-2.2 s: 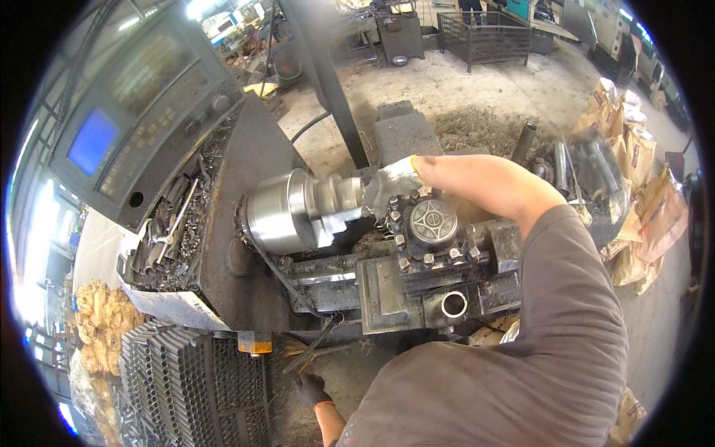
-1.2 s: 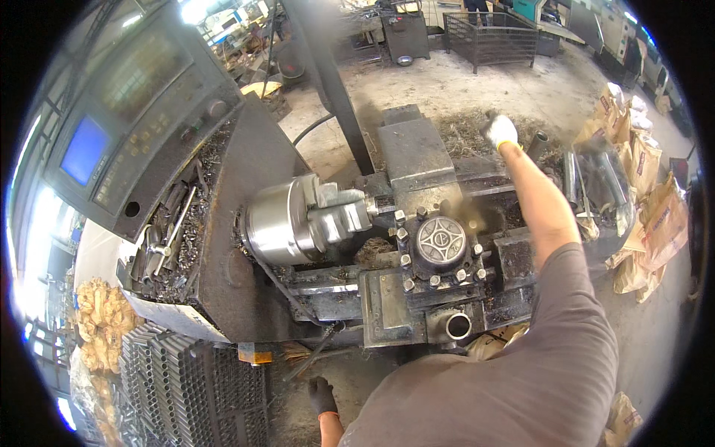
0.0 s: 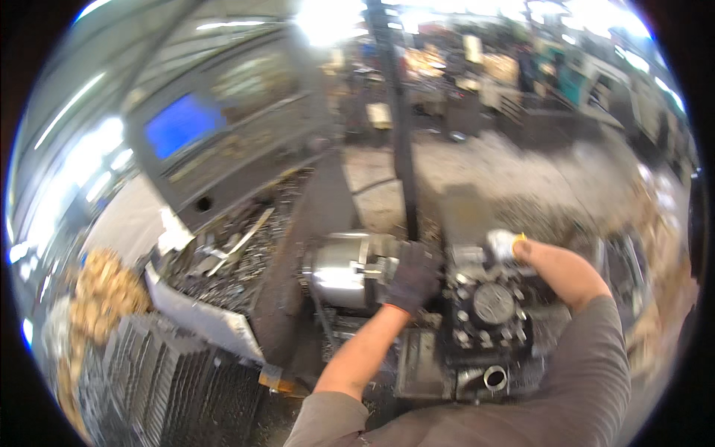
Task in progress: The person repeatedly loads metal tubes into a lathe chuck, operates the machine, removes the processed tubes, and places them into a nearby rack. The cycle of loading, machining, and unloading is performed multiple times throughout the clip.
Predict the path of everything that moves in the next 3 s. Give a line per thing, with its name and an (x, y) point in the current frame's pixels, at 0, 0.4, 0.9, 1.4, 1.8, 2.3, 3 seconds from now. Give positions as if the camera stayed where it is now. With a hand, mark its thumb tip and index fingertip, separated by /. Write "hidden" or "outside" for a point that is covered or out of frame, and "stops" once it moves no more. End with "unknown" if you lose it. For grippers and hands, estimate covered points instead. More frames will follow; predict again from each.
steel tube: (469, 254) (584, 343) hidden hidden hidden hidden hidden
steel tube: (492, 380) (492, 380) (485, 380) (455, 241) (444, 270) (432, 267) (430, 268)
left hand: (434, 277)/(437, 254) (398, 289)/(397, 257) (365, 266)/(357, 233) (319, 375)/(325, 369) (259, 389)/(274, 382) (265, 387)/(264, 387) (316, 200)/(288, 171)
right hand: (479, 264)/(477, 253) (566, 362)/(574, 356) (482, 395)/(489, 365) (492, 257)/(490, 248) (465, 276)/(465, 269) (461, 276)/(450, 251) (472, 389)/(464, 377)

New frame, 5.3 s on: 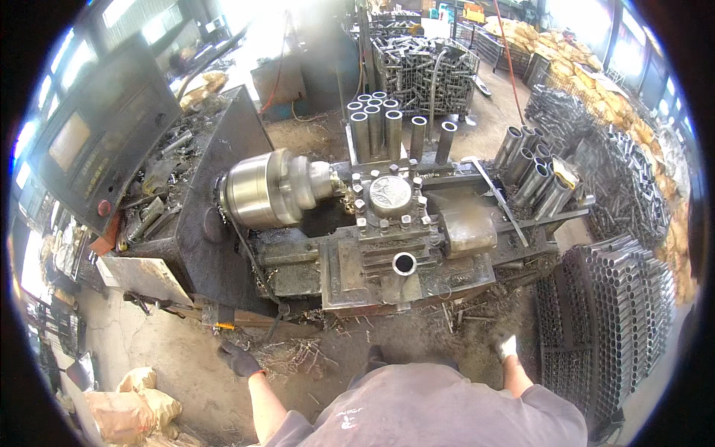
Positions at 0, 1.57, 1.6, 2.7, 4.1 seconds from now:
steel tube: (403, 268) (403, 268) (403, 268) (403, 268) (361, 176)
left hand: (223, 343)/(225, 345) (313, 367)/(316, 368) (314, 366)/(317, 367) (303, 364)/(305, 366) (267, 329)/(273, 332)
right hand: (493, 337)/(493, 335) (348, 162)/(353, 159) (349, 169)/(352, 166) (424, 163)/(423, 153) (394, 188)/(399, 181)

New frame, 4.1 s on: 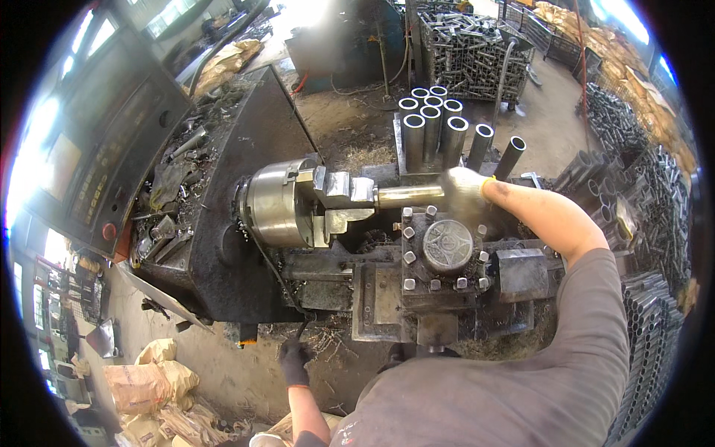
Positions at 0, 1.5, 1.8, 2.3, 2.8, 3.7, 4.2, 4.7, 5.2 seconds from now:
steel tube: (410, 197) (379, 197) (376, 198) (376, 198) (376, 198) hidden hidden hidden hidden
steel tube: hidden hidden (459, 173) (520, 321) (450, 336) outside outside outside outside
left hand: (291, 338)/(297, 340) (235, 342)/(246, 345) (226, 346)/(217, 350) (143, 193)/(121, 180) (328, 349)/(323, 346) outside outside outside outside
right hand: (446, 207)/(451, 199) (426, 198)/(417, 189) (469, 189)/(469, 172) (496, 297)/(511, 280) (434, 337)/(445, 316) outside outside outside unknown

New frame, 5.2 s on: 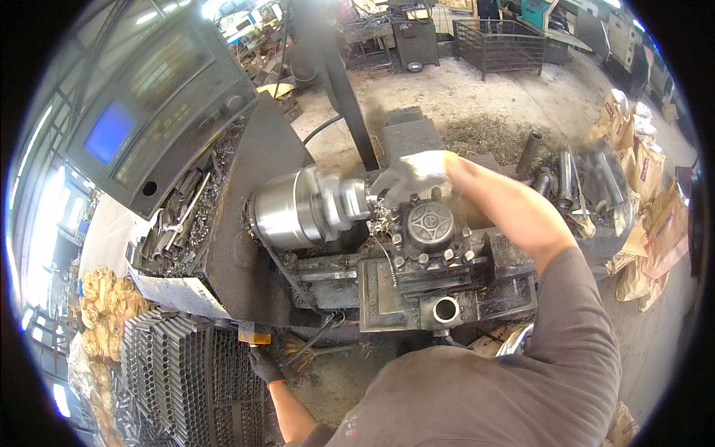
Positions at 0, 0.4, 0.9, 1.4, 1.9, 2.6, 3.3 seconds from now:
steel tube: (366, 199) (366, 199) (366, 199) (379, 197) (550, 223) hidden hidden
steel tube: (444, 311) (444, 311) (444, 311) (444, 311) (444, 311) (440, 311) (402, 187)
left hand: (262, 346)/(256, 344) (322, 380)/(317, 381) (346, 382)/(348, 381) (353, 375)/(356, 375) (348, 357)/(348, 357) (356, 358)/(355, 357) (288, 359)/(297, 353)
right hand: (393, 206)/(382, 197) (407, 166)/(399, 165) (389, 190)/(388, 187) (410, 191)/(405, 188) (533, 247)/(541, 225) (439, 319)/(443, 287) (441, 188)/(443, 184)

